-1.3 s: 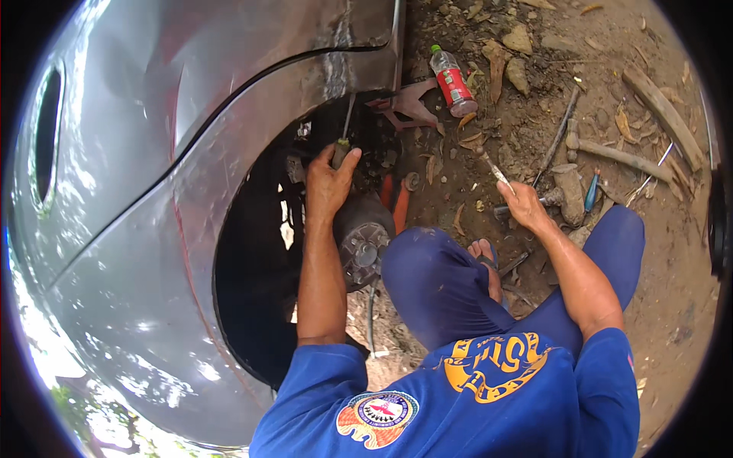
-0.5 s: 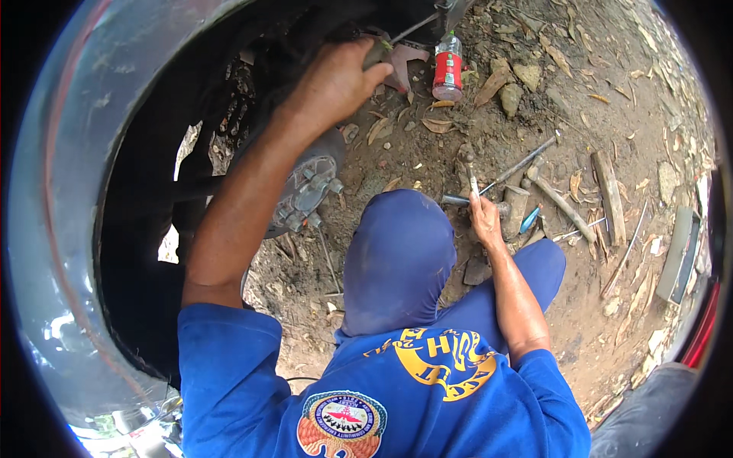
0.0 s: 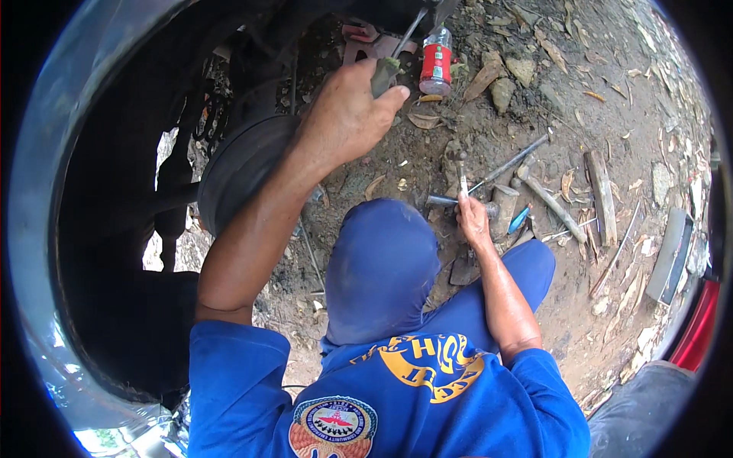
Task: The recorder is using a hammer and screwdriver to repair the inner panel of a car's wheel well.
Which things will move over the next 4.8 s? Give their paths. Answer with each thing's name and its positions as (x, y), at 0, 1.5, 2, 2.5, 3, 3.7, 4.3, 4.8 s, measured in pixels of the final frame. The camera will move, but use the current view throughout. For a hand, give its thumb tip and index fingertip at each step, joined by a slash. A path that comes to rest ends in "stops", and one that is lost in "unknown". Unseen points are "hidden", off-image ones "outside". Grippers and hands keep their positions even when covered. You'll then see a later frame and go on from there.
green-handled screwdriver: (393, 60) (330, 16) (362, 46) (361, 34) (356, 29) (357, 27) hidden hidden
small ball-peen hammer with silver handle: (463, 183) (482, 179) (464, 178) (466, 179) (463, 178) (569, 256) (553, 282) (549, 303)
left hand: (397, 91)/(381, 88) (327, 30)/(313, 7) (376, 75)/(360, 69) (352, 46)/(341, 33) (356, 43)/(342, 28) (342, 47)/(337, 32) (373, 21)/outside (366, 9)/outside
right hand: (460, 195)/(457, 213) (470, 186)/(467, 204) (455, 189)/(452, 206) (458, 188)/(456, 205) (453, 186)/(453, 203) (565, 265)/(566, 260) (551, 285)/(547, 278) (564, 277)/(568, 263)

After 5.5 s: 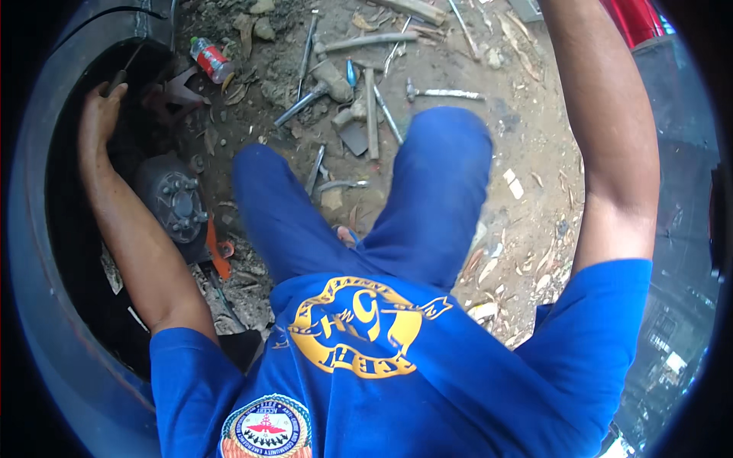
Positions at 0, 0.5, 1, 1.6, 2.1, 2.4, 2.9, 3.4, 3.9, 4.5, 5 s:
green-handled screwdriver: (121, 74) hidden hidden (117, 102) (124, 102) (131, 93) (145, 87) (139, 62) (128, 78) (134, 88) (131, 93)
bent metal body file with blue and orange handle: (350, 71) (350, 71) (348, 55) (345, 28) outside outside outside (279, 17) (271, 18) (236, 36) (182, 75)
right hand: outside (359, 66)/(367, 63) (356, 61)/(357, 55) (380, 0)/(384, 1) (343, 12)/(342, 2) (321, 2)/(325, 3) (280, 25)/(290, 34) (268, 51)/(280, 58) (264, 49)/(278, 57) (223, 68)/(232, 75) (211, 75)/(204, 100)

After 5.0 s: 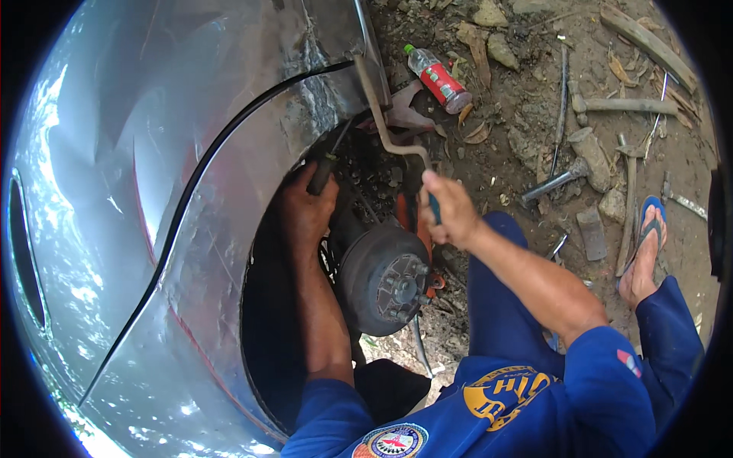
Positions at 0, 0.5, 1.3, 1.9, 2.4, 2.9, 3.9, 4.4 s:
green-handled screwdriver: (330, 157) (323, 155) (328, 158) (334, 142) (345, 147) (325, 147) (349, 155) (337, 159)
bent metal body file with blue and orange handle: (399, 149) (390, 147) (433, 151) (439, 151) (466, 113) (474, 106) stops
left hand: (327, 178)/(316, 169) (322, 174)/(311, 163) (334, 176)/(317, 166) (339, 165)/(325, 155) (356, 175)/(335, 161) (286, 180)/(281, 170) (354, 186)/(346, 176) (354, 159)/(345, 167)
right hand: (441, 166)/(434, 195) (434, 162)/(428, 193) (461, 177)/(465, 203) (468, 181)/(475, 203) (492, 147)/(493, 172) (499, 138)/(501, 161) (494, 146)/(498, 169) (496, 140)/(502, 161)

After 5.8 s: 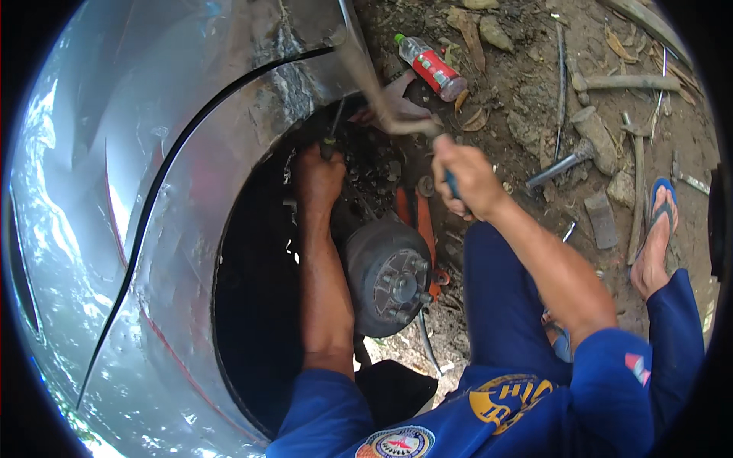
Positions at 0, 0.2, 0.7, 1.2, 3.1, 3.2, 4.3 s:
green-handled screwdriver: (329, 140) (330, 137) (328, 137) (329, 135) (312, 155) (312, 154) (325, 137)
bent metal body file with blue and orange handle: (397, 126) (396, 135) (428, 113) (399, 141) (417, 150) (420, 149) (461, 116)
left hand: (333, 153)/(331, 151) (335, 151)/(332, 142) (333, 150)/(331, 146) (334, 148)/(333, 142) (321, 181)/(301, 157) (318, 185)/(298, 160) (334, 168)/(321, 150)
right hand: (450, 139)/(446, 181) (437, 145)/(440, 181) (438, 142)/(440, 181) (439, 145)/(441, 184) (451, 163)/(462, 197) (454, 163)/(465, 197) (487, 138)/(488, 172)

